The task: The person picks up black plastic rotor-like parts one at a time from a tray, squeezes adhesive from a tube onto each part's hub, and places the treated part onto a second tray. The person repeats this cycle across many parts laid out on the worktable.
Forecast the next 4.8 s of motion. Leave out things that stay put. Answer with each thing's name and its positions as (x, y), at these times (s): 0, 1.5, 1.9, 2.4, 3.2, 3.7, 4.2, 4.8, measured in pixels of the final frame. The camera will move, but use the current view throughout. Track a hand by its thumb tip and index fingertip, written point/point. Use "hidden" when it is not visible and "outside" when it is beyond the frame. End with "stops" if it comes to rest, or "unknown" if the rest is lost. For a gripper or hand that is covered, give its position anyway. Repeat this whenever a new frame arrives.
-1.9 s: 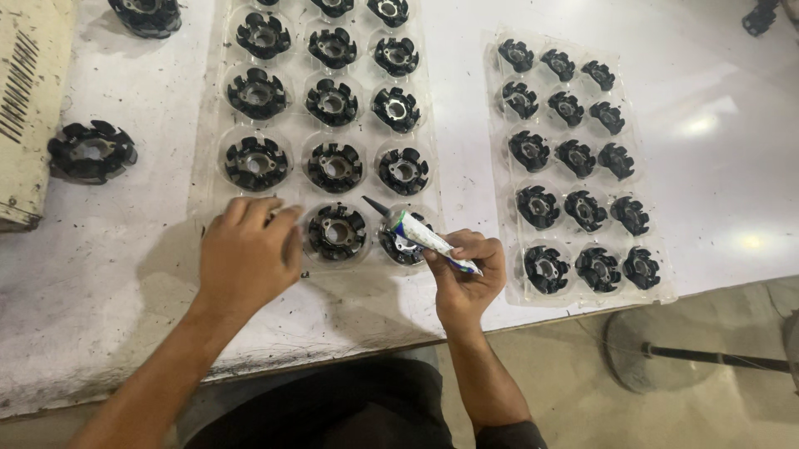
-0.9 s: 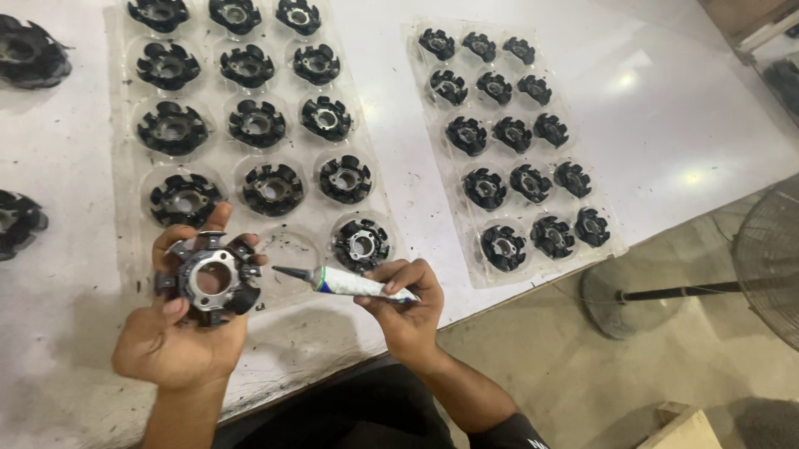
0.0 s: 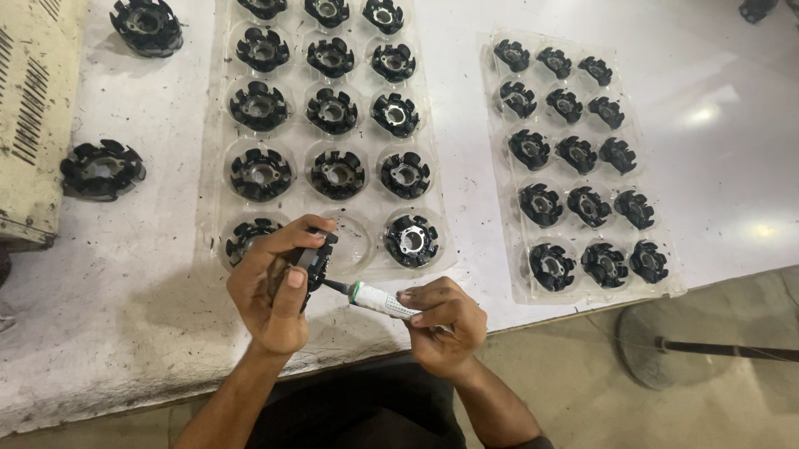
white and blue adhesive tube: (380, 301) (381, 298) (385, 299) (385, 301) (458, 270) (459, 257) (407, 237) (405, 264)
black rotor part: (303, 264) (295, 269) (297, 269) (299, 268) (355, 241) stops
black rotor part: (336, 173) (336, 173) (336, 173) (336, 173) (340, 172) (353, 198) (310, 190) (317, 223)
left hand: (300, 272)/(309, 241) (244, 269)/(283, 234) (250, 262)/(289, 233) (254, 259)/(295, 235) (346, 192)/(333, 179) (369, 209)/(348, 203) (275, 168)/(301, 139) (307, 211)/(315, 181)
right hand: (404, 307)/(422, 318) (403, 304)/(423, 318) (410, 302)/(423, 318) (412, 304)/(421, 318) (462, 284)/(493, 288) (462, 274)/(490, 270) (415, 248)/(441, 246) (413, 273)/(440, 276)

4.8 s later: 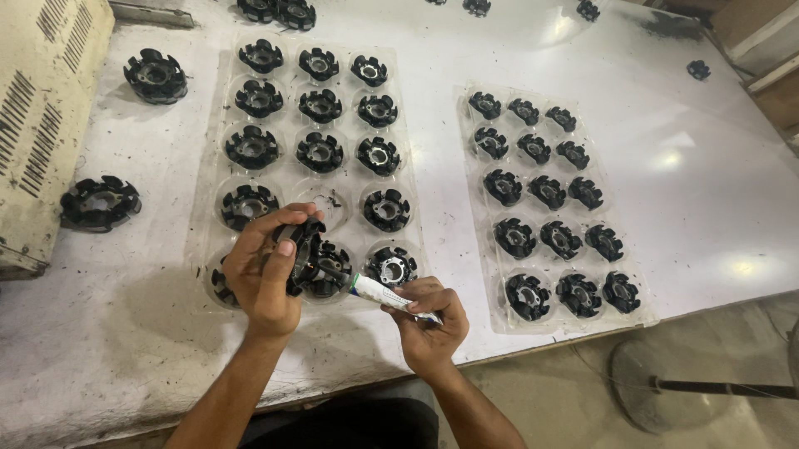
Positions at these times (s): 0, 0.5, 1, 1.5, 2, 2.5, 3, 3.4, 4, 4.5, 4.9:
white and blue adhesive tube: (383, 296) (377, 298) (377, 301) (377, 303) (381, 300) (378, 305) (381, 306) (388, 296) (439, 266) (449, 266) (446, 263)
black rotor part: (297, 253) (304, 261) (307, 262) (307, 261) (295, 264) (299, 273) (299, 271) (301, 262) (328, 212) (320, 206) (320, 206)
black rotor part: (391, 268) (391, 268) (391, 268) (391, 268) (391, 268) (391, 268) (391, 268) (391, 268) (391, 268) (391, 268) (407, 281)
left hand: (288, 243)/(297, 215) (308, 262)/(314, 235) (303, 257)/(311, 233) (289, 253)/(304, 231) (249, 260)/(276, 230) (256, 263)/(289, 243) (256, 261)/(290, 244) (254, 251)/(290, 236) (325, 207)/(331, 197) (429, 301)/(391, 260) (417, 307)/(396, 284)
right hand: (391, 304)/(416, 307) (388, 306)/(412, 315) (391, 308)/(412, 319) (393, 309)/(412, 321) (385, 312)/(414, 321) (390, 316)/(417, 327) (390, 316)/(417, 326) (403, 306)/(426, 312) (440, 277)/(467, 279) (455, 277)/(476, 277) (453, 277)/(465, 278)

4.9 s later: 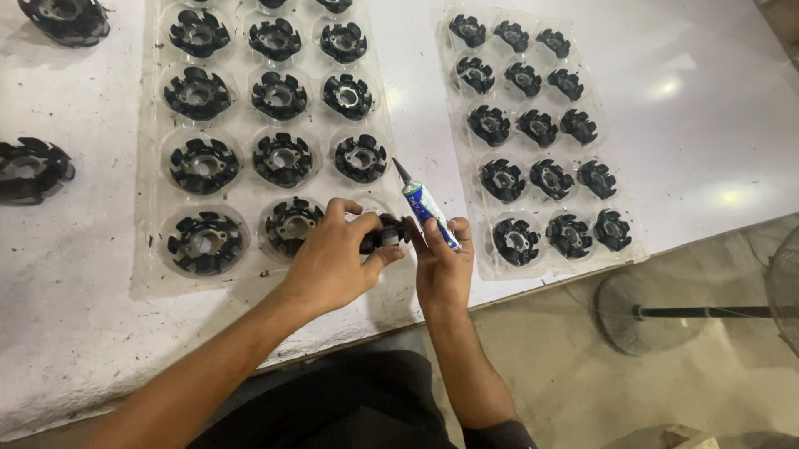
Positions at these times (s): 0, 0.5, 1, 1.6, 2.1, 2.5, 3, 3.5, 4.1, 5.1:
white and blue adhesive tube: (427, 211) (350, 222) (304, 240) (336, 261) (337, 264) (325, 266) (328, 266) (327, 270) stops
black rotor part: (385, 233) (275, 211) (228, 211) (182, 218) (195, 229) (200, 233) (202, 231) (194, 236) (191, 238) (217, 247)
left hand: (397, 260)/(374, 237) (299, 211)/(246, 163) (145, 212)/(207, 163) (142, 207)/(175, 168) (199, 241)/(216, 198) (217, 241)/(229, 202) (208, 236)/(228, 199) (200, 240)/(218, 203) (138, 239)/(175, 197) (176, 239)/(222, 214)
right hand: (435, 226)/(448, 225) (360, 235)/(379, 228) (314, 251)/(341, 245) (352, 272)/(385, 280) (350, 273)/(381, 286) (343, 271)/(371, 288) (347, 269)/(374, 290) (347, 273)/(375, 296) (343, 272)/(372, 292) (344, 273)/(380, 294)

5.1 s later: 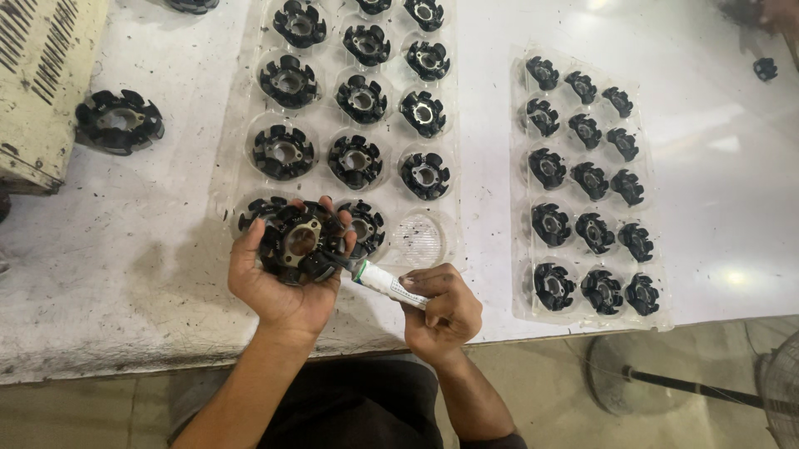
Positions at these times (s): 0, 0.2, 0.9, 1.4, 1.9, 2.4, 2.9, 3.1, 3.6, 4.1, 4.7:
white and blue adhesive tube: (386, 283) (388, 283) (515, 269) (514, 257) (478, 248) (410, 274) (399, 271) (400, 271) (400, 266) (402, 269) (408, 266)
black rotor part: (301, 241) (305, 241) (435, 247) (426, 236) stops
black rotor part: (424, 175) (424, 175) (424, 175) (424, 175) (368, 215) (349, 210) (337, 214) (335, 215) (337, 212) (336, 212) (320, 209)
left hand: (256, 222)/(298, 206) (258, 219)/(302, 204) (436, 231)/(444, 226) (447, 198)/(425, 172) (353, 224)/(362, 181) (336, 217)/(354, 179) (322, 222)/(344, 187) (318, 226)/(344, 188) (327, 220)/(350, 184) (319, 217)/(344, 183) (265, 187)/(311, 164)
right hand: (397, 286)/(431, 315) (398, 287)/(432, 316) (510, 281)/(538, 312) (515, 272)/(536, 296) (477, 271)/(504, 286) (410, 287)/(447, 308) (403, 282)/(437, 305) (402, 281)/(435, 306) (412, 273)/(439, 303) (416, 281)/(443, 309) (415, 275)/(445, 307)

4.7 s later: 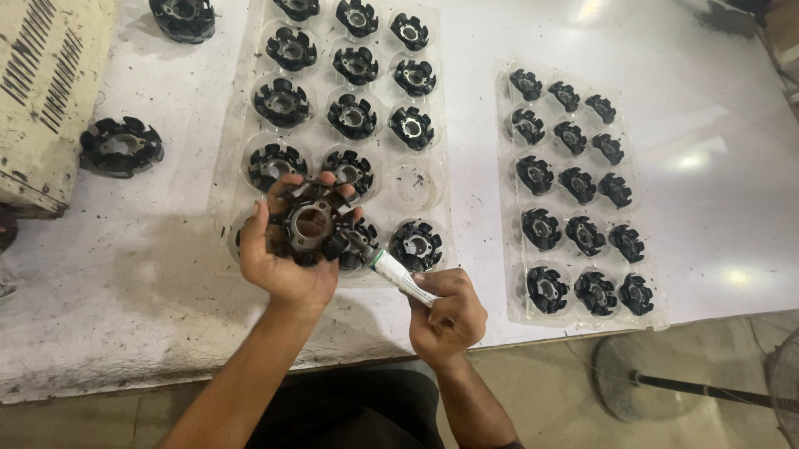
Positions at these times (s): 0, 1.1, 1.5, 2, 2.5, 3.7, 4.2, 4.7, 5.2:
white and blue adhesive tube: (399, 276) (396, 278) (516, 276) (493, 277) (445, 277) (376, 317) stops
black rotor part: (310, 223) (322, 231) (405, 166) (415, 183) stops
black rotor part: (282, 102) (282, 102) (282, 102) (282, 102) (294, 104) (300, 276) (299, 279) (291, 274) (287, 271)
left hand: (256, 204)/(300, 181) (279, 201)/(330, 194) (390, 128)/(404, 126) (341, 118)/(327, 115) (316, 113)/(280, 103) (271, 278)/(306, 239) (253, 279)/(317, 247) (251, 261)/(314, 241) (247, 260)/(300, 237)
right hand: (407, 284)/(436, 314) (412, 289)/(438, 317) (513, 293)/(540, 323) (490, 290)/(518, 319) (446, 291)/(475, 316) (385, 322)/(425, 347) (401, 333)/(428, 361) (401, 329)/(429, 356) (401, 326)/(429, 355)

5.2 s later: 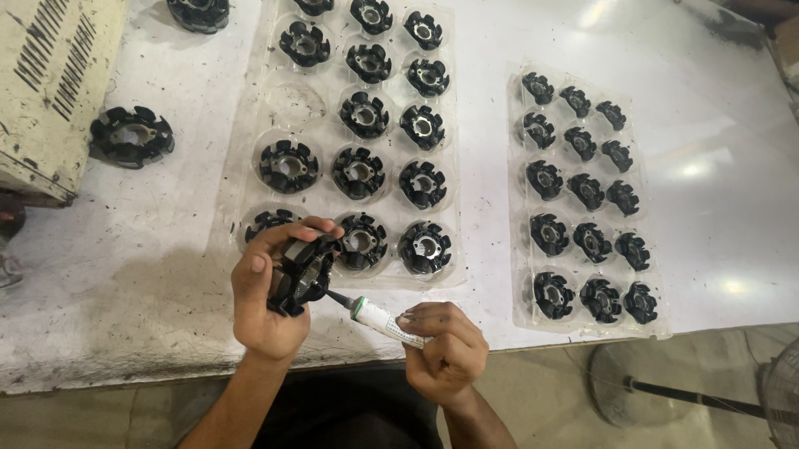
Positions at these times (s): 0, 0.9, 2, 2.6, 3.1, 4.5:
white and blue adhesive tube: (386, 322) (387, 318) (416, 299) (440, 276) (462, 234) (385, 270)
black rotor part: (303, 273) (305, 276) (295, 93) (301, 96) stops
black rotor part: (305, 44) (305, 44) (305, 44) (308, 49) (346, 98) (310, 212)
left hand: (256, 258)/(309, 235) (261, 261)/(300, 244) (280, 55)/(275, 56) (336, 59)/(299, 52) (350, 110)/(331, 124) (308, 216)/(324, 187)
right hand: (407, 328)/(435, 358) (401, 326)/(435, 359) (422, 309)/(459, 334) (446, 288)/(477, 313) (465, 248)/(490, 271) (393, 278)/(426, 306)

